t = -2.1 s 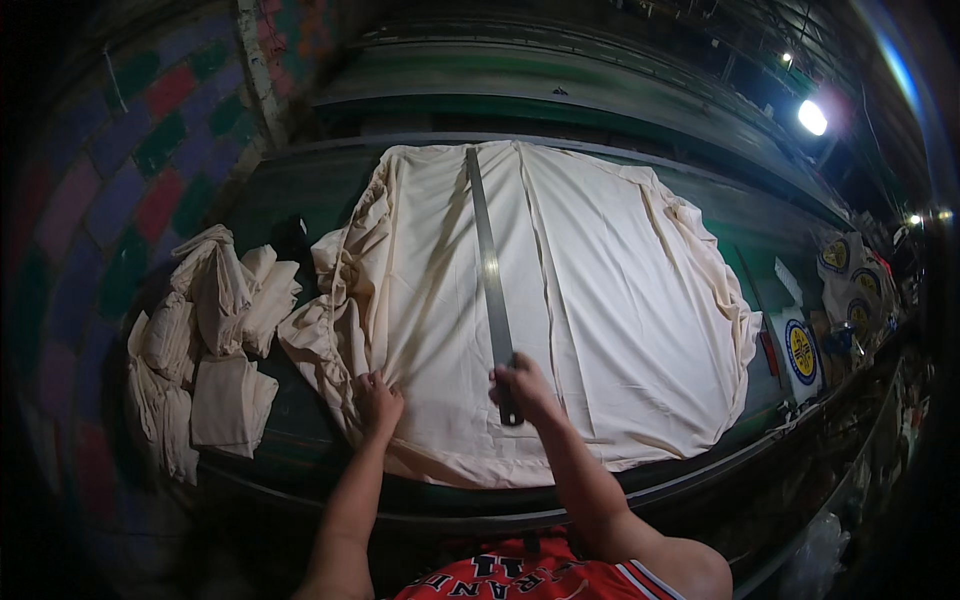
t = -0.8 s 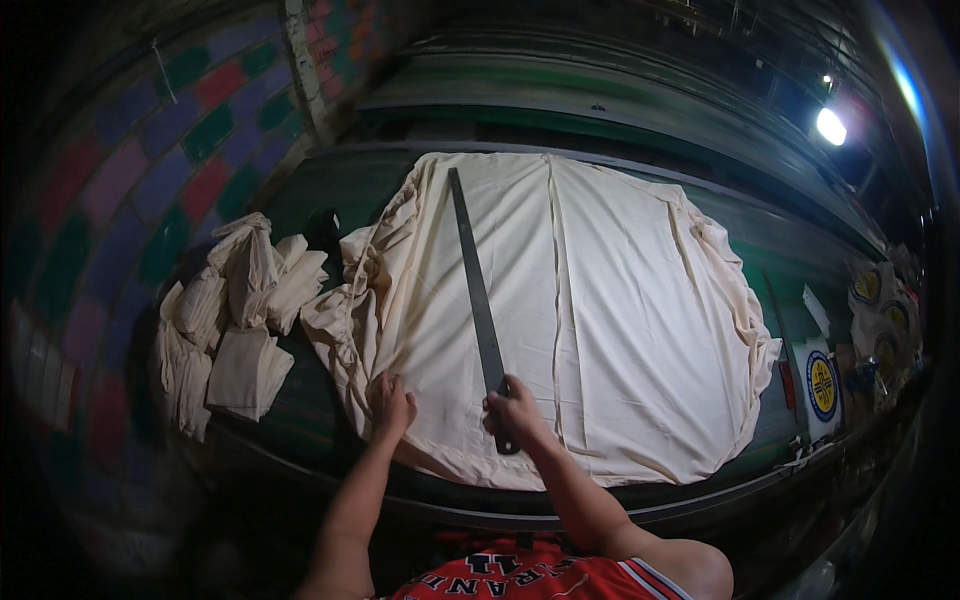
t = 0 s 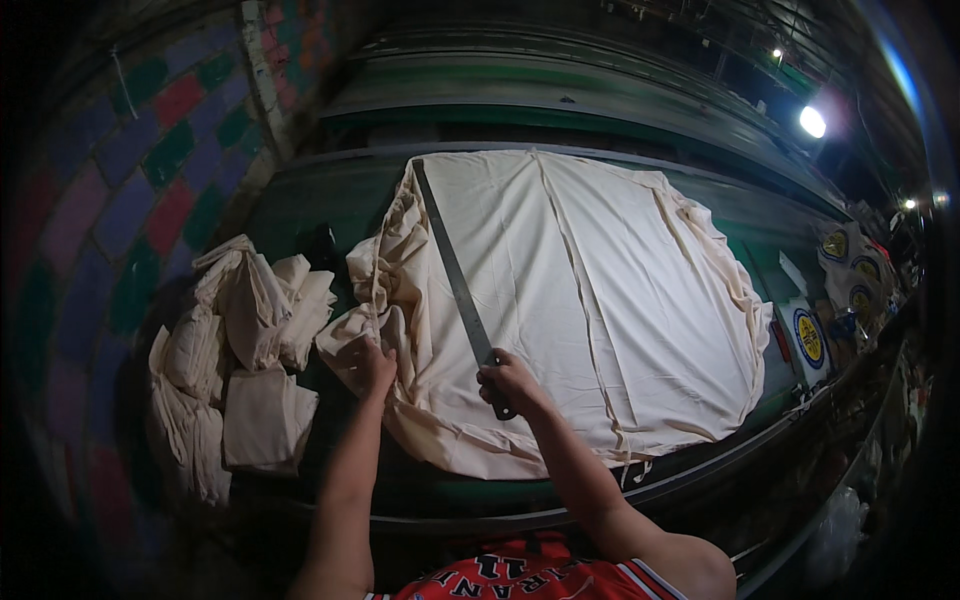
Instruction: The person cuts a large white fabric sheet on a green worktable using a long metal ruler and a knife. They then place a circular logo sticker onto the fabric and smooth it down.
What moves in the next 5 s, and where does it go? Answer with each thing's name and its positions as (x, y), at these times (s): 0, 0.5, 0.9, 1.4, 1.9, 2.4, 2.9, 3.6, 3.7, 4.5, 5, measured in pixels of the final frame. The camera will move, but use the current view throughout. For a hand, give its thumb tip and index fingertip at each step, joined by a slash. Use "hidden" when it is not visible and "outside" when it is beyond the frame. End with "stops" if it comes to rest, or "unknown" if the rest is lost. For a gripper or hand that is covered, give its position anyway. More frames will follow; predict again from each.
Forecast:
long metal ruler: (458, 285) (454, 291) (456, 291) (443, 288) (440, 280) (479, 292) (478, 300) (471, 303) stops
left hand: (389, 352)/(375, 345) (369, 327)/(353, 314) (367, 322)/(359, 322) (383, 307)/(379, 304) (350, 318)/(342, 314) (442, 457)/(445, 447) (445, 472)/(449, 466) (390, 358)/(375, 350) (379, 348)/(358, 349) (335, 328)/(347, 320) (386, 339)/(384, 324)
right hand: (486, 372)/(486, 367) (482, 391)/(483, 385) (485, 395)/(486, 390) (455, 376)/(456, 373) (451, 362)/(450, 359) (517, 391)/(516, 388) (517, 395)/(514, 395) (503, 399)/(510, 394) (499, 404)/(507, 397) (434, 395)/(431, 372) (430, 411)/(425, 389)

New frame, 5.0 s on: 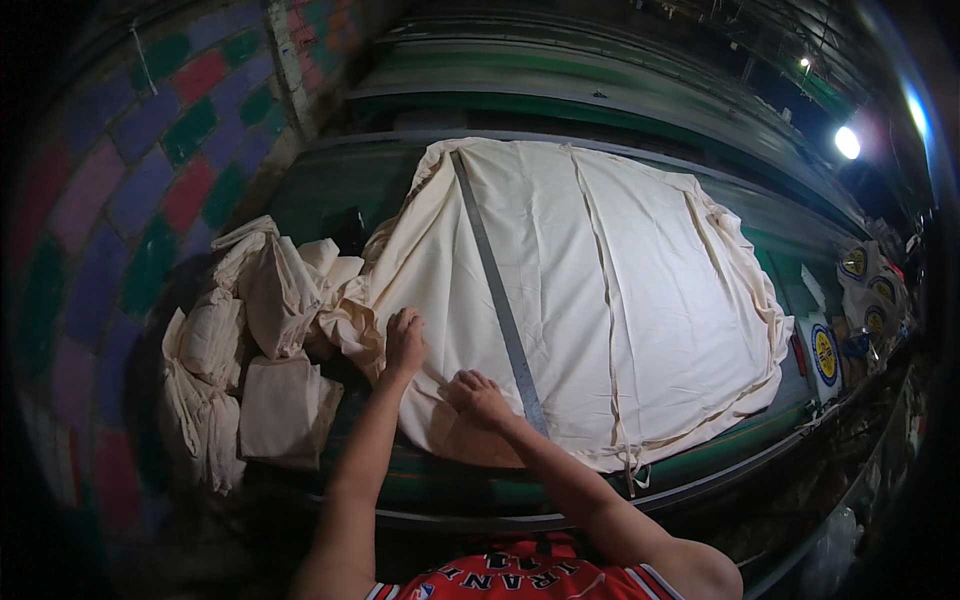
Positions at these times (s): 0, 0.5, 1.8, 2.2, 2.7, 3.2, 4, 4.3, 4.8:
left hand: (414, 332)/(413, 316) (400, 331)/(393, 321) (504, 467)/(506, 444) (593, 476)/(594, 456) (592, 494)/(591, 489) (621, 441)/(599, 447) (455, 375)/(433, 367) (444, 406)/(429, 393) (528, 400)/(518, 384)
right hand: (455, 408)/(452, 385) (457, 433)/(452, 419) (576, 449)/(583, 438) (652, 460)/(645, 435) (660, 472)/(647, 465) (633, 469)/(633, 462) (607, 473)/(600, 468) (597, 470)/(590, 464) (584, 469)/(580, 465)

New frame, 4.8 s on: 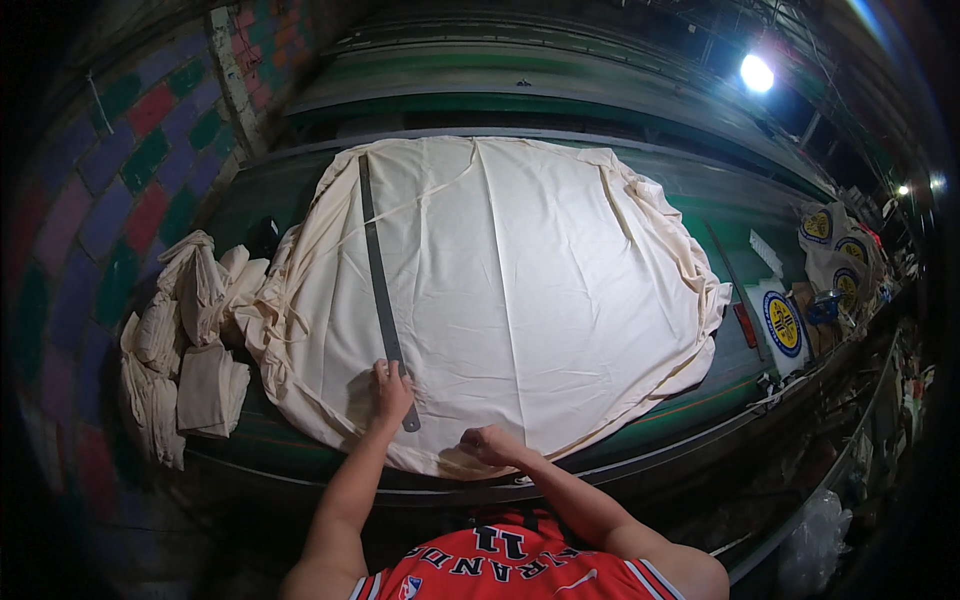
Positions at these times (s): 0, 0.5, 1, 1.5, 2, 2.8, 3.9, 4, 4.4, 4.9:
long metal ruler: (379, 291) (381, 286) (384, 295) (445, 348) (512, 352) (469, 255) (465, 279) (480, 279) (581, 300) (644, 270)
left hand: (408, 379)/(396, 363) (413, 382)/(390, 369) (408, 389)/(393, 384) (491, 463)/(489, 470) (419, 388)/(421, 392) (310, 297)/(305, 278) (367, 348)/(365, 334) (387, 359)/(386, 343) (521, 410)/(524, 398) (589, 433)/(598, 421)
right hand: (461, 448)/(462, 444) (411, 409)/(418, 396) (412, 411)/(423, 403) (506, 476)/(499, 473) (552, 495)/(550, 493) (474, 344)/(477, 347) (473, 414)/(475, 418) (484, 414)/(486, 418) (568, 402)/(567, 406) (634, 335)/(632, 337)

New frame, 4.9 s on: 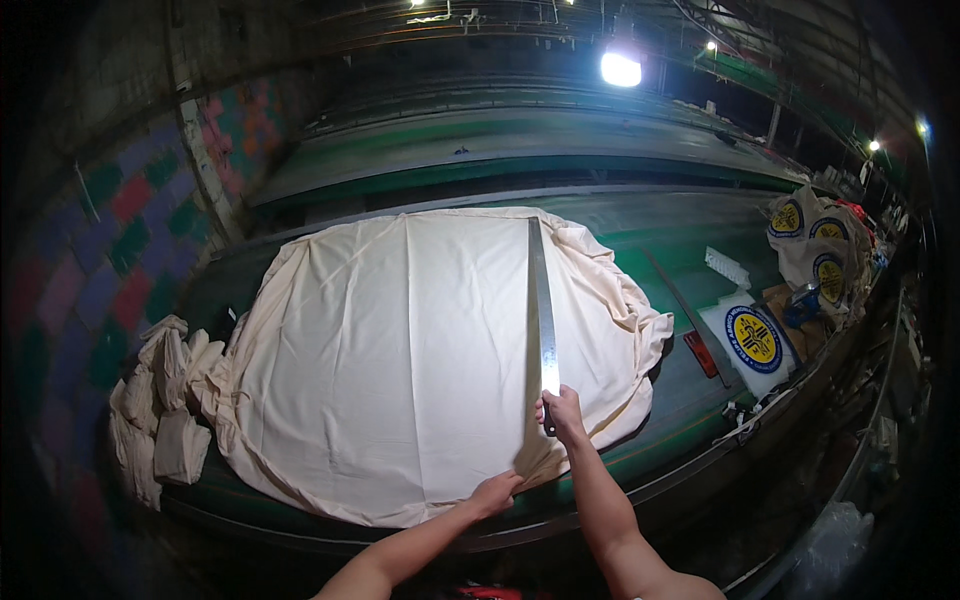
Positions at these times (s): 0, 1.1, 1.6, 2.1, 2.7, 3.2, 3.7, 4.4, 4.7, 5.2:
large white fabric sheet: (427, 357) (437, 352) (431, 354) (437, 356) (443, 360) (442, 362) (444, 363) (485, 351) stops
long metal ruler: (546, 322) (536, 313) (557, 318) (566, 323) stops
left hand: (511, 494)/(522, 482) (518, 511)/(549, 502) (519, 506)/(547, 502) (585, 469)/(584, 462) (608, 488)/(615, 477) (585, 496)/(588, 489) (592, 499)/(594, 494) (671, 430)/(667, 429) (715, 417)/(712, 414) (651, 383)/(634, 368)
right hand: (544, 391)/(544, 394) (543, 394)/(543, 399) (570, 399)/(568, 403) (586, 404)/(582, 402) (644, 450)/(641, 442) (626, 396)/(628, 393) (630, 404)/(633, 399) (710, 385)/(710, 383) (725, 383)/(726, 381) (687, 360)/(686, 360)

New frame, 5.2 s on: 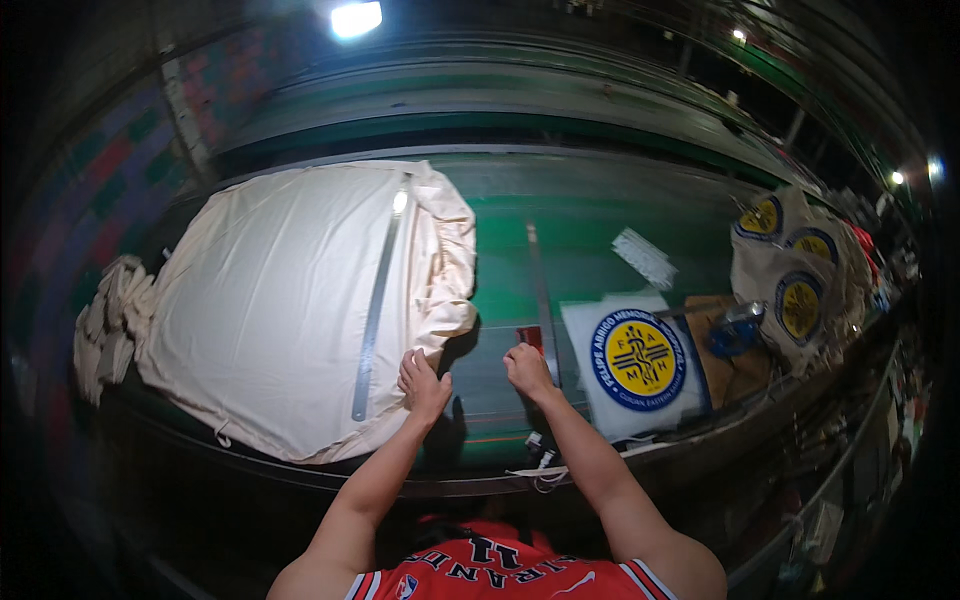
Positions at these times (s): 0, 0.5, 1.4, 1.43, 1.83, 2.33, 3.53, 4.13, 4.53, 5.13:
left hand: (446, 374)/(419, 351) (433, 387)/(406, 361) (434, 385)/(435, 386) (435, 384)/(436, 385) (441, 386)/(445, 388) (425, 380)/(421, 374) (429, 370)/(426, 365) (443, 392)/(442, 378) (488, 389)/(483, 360) (585, 400)/(583, 394)
right hand: (507, 360)/(509, 359) (428, 301)/(426, 294) (463, 291)/(471, 288) (464, 290)/(471, 287) (461, 286)/(470, 281) (442, 299)/(445, 297) (449, 254)/(454, 246) (462, 335)/(459, 326) (572, 392)/(576, 392) (607, 422)/(618, 401)

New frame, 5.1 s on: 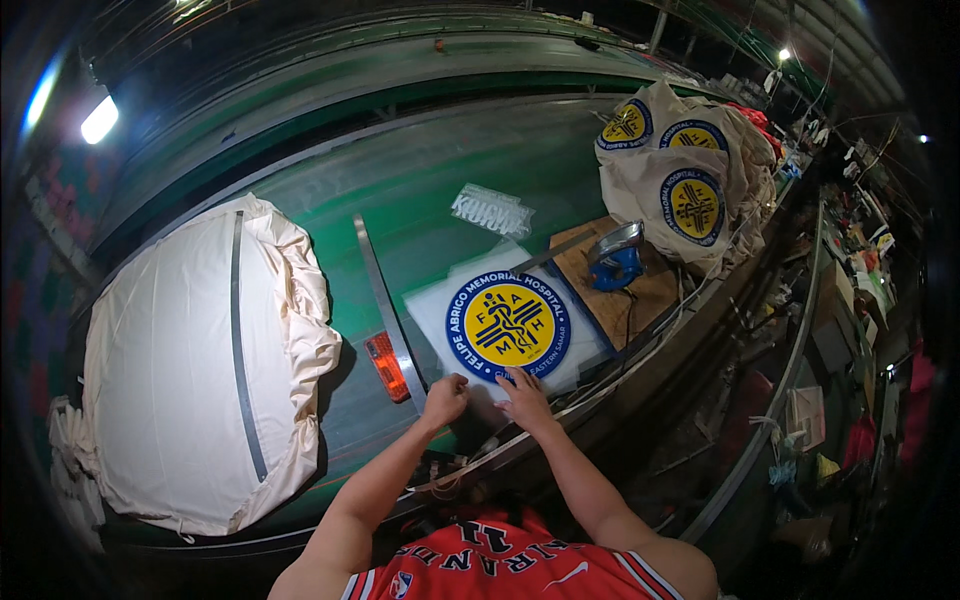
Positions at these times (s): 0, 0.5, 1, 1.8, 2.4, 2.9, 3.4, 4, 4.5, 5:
round blue and yellow logo transfer sheet: (509, 325) (509, 326) (511, 322) (280, 423) (191, 523) (121, 410) (160, 398) (175, 408) (163, 378) (162, 364)
left hand: (465, 389)/(462, 381) (457, 385)/(455, 385) (475, 339)/(469, 338) (234, 447)/(229, 429) (162, 540)/(164, 533) (104, 448)/(106, 438) (167, 442)/(176, 440) (171, 456)/(174, 456) (158, 426)/(160, 424) (162, 412)/(165, 412)
right hand: (498, 404)/(501, 379) (502, 387)/(503, 371) (505, 378)/(509, 357) (360, 435)/(358, 426) (226, 505)/(223, 495) (146, 402)/(145, 376) (201, 406)/(215, 380) (225, 445)/(234, 427) (203, 406)/(213, 393) (204, 383)/(211, 377)

